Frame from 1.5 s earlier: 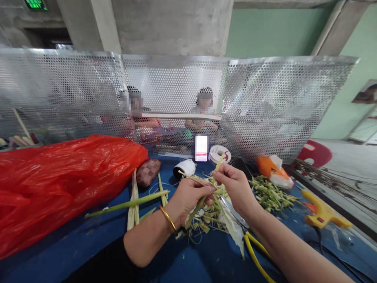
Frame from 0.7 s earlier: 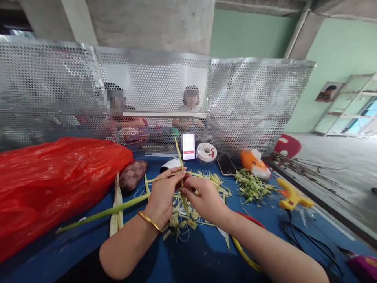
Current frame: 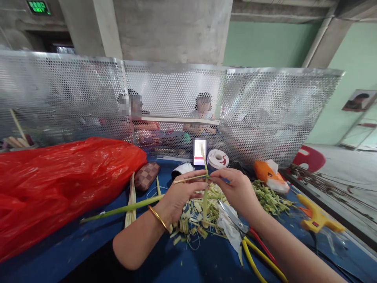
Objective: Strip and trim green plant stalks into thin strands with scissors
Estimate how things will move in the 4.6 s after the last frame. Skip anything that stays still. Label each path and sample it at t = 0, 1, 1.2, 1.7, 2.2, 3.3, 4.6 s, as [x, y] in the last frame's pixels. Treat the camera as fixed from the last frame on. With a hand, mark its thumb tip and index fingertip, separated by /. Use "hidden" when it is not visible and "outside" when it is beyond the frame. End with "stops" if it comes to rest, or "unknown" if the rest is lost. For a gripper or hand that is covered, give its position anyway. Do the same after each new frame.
partly woven green leaf strip: [207, 176] [204, 184] [205, 187] [207, 189] [194, 182] [207, 182] [206, 183]
left hand: [210, 184]/[208, 173] [209, 184]/[208, 186] [209, 187]/[208, 192] [214, 201]/[216, 208] unknown
right hand: [213, 177]/[209, 181] [214, 179]/[210, 186] [215, 180]/[210, 186] [205, 189]/[206, 190] [199, 199]/[197, 205] [209, 179]/[214, 187] [209, 180]/[212, 186]

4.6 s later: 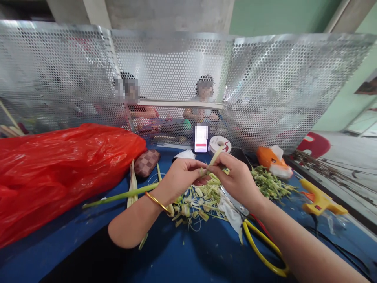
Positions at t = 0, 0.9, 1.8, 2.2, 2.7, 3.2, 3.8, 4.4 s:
partly woven green leaf strip: [207, 169] [203, 164] [203, 163] [206, 164] [205, 166] [212, 170] [221, 178] [212, 178]
left hand: [207, 171]/[212, 169] [206, 165]/[205, 161] [204, 166]/[199, 163] [203, 166]/[198, 163] [204, 171]/[203, 168] [211, 181]/[213, 179] [224, 195]/[223, 187] [218, 181]/[215, 180]
right hand: [211, 166]/[214, 172] [214, 169]/[211, 169] [212, 164]/[214, 173] [208, 169]/[210, 180] [207, 167]/[211, 180] [212, 165]/[215, 174] [219, 156]/[222, 163] [217, 155]/[217, 163]

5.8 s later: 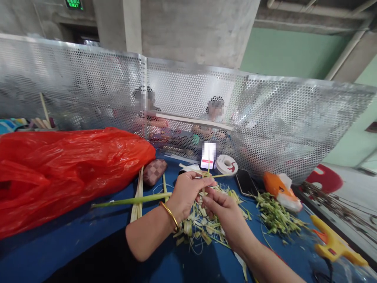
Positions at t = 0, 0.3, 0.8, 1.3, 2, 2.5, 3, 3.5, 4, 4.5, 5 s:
partly woven green leaf strip: [207, 178] [207, 175] [209, 180] [219, 187] [220, 198] [224, 202] [211, 185] [211, 182] [222, 197] [208, 179] [211, 178]
left hand: [214, 180]/[210, 179] [213, 178]/[208, 175] [218, 184]/[216, 183] [222, 195]/[222, 193] [227, 209]/[223, 220] [233, 214]/[226, 229] [215, 176]/[218, 190] [218, 183]/[217, 190] [226, 198]/[224, 207] [214, 175]/[215, 177] [218, 182]/[217, 177]
right hand: [201, 197]/[204, 210] [215, 193]/[215, 201] [219, 187]/[218, 197] [223, 181]/[222, 187] [221, 186]/[218, 185] [221, 186]/[222, 195] [219, 190]/[223, 202] [219, 186]/[223, 197] [221, 179]/[222, 188] [208, 193]/[211, 206] [210, 193]/[215, 208]

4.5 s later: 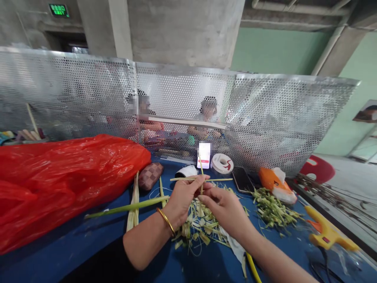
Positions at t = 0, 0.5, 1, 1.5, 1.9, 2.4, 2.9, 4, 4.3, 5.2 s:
partly woven green leaf strip: [202, 179] [205, 179] [208, 181] [215, 187] [214, 195] [215, 197] [206, 176] [204, 173] [203, 177] [206, 178]
left hand: [207, 175]/[209, 177] [211, 182]/[211, 177] [213, 185]/[212, 182] [217, 184]/[216, 197] [221, 203]/[217, 213] [221, 211]/[218, 219] [213, 181]/[214, 181] [206, 177]/[205, 176] [213, 184]/[210, 182] [208, 175]/[210, 180]
right hand: [203, 194]/[206, 206] [204, 194]/[210, 208] [220, 183]/[219, 189] [216, 179]/[218, 187] [215, 182]/[218, 189] [213, 191]/[216, 200] [217, 188]/[217, 195] [214, 190]/[216, 193] [212, 188]/[214, 200] [214, 191]/[219, 206]

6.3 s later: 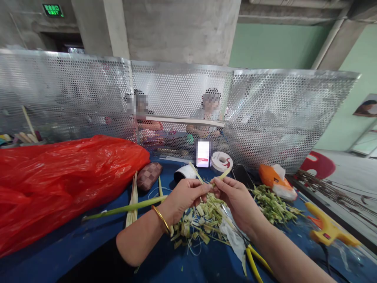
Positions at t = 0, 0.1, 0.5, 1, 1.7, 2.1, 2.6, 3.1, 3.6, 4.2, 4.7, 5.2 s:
partly woven green leaf strip: [210, 185] [210, 186] [209, 193] [210, 194] [204, 183] [199, 179] [197, 181] [204, 182] [213, 180] [210, 194] [211, 198] [199, 187]
left hand: [213, 185]/[210, 196] [215, 191]/[210, 202] [214, 197]/[212, 208] [215, 199]/[210, 209] [207, 185]/[209, 185] [203, 179]/[205, 177] [201, 181]/[202, 179] [211, 186]/[209, 179] [196, 177]/[198, 173] [215, 199]/[220, 199] [220, 207]/[221, 217] [205, 184]/[207, 185]
right hand: [214, 178]/[213, 184] [213, 180]/[213, 187] [220, 176]/[222, 166] [214, 186]/[210, 186] [216, 185]/[214, 190] [200, 203]/[194, 203] [201, 205]/[201, 210] [215, 184]/[210, 184] [225, 178]/[221, 182] [216, 189]/[212, 196] [211, 192]/[211, 190] [203, 205]/[199, 204]

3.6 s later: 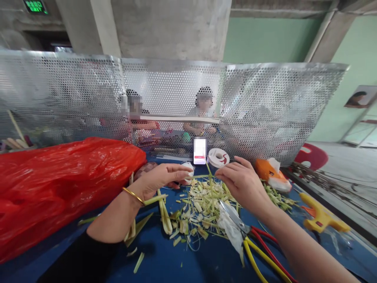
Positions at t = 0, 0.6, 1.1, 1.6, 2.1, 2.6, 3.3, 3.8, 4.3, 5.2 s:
partly woven green leaf strip: [209, 176] [206, 190] [208, 195] [195, 184] [192, 181] [199, 185] [200, 187] [193, 182] [201, 187] [202, 188]
left hand: [191, 175]/[194, 171] [211, 195]/[216, 195] [216, 202]/[217, 212] [201, 181]/[203, 182] [196, 177]/[199, 175] [203, 182]/[207, 182] [203, 182]/[208, 183] [195, 179]/[199, 179] [205, 185]/[208, 189] [208, 189]/[212, 192]
right hand: [220, 174]/[216, 178] [212, 185]/[209, 192] [207, 188]/[207, 186] [199, 202]/[196, 201] [195, 205]/[189, 203] [208, 180]/[209, 187] [205, 181]/[206, 187] [204, 194]/[198, 195] [209, 184]/[203, 188] [207, 184]/[210, 191]

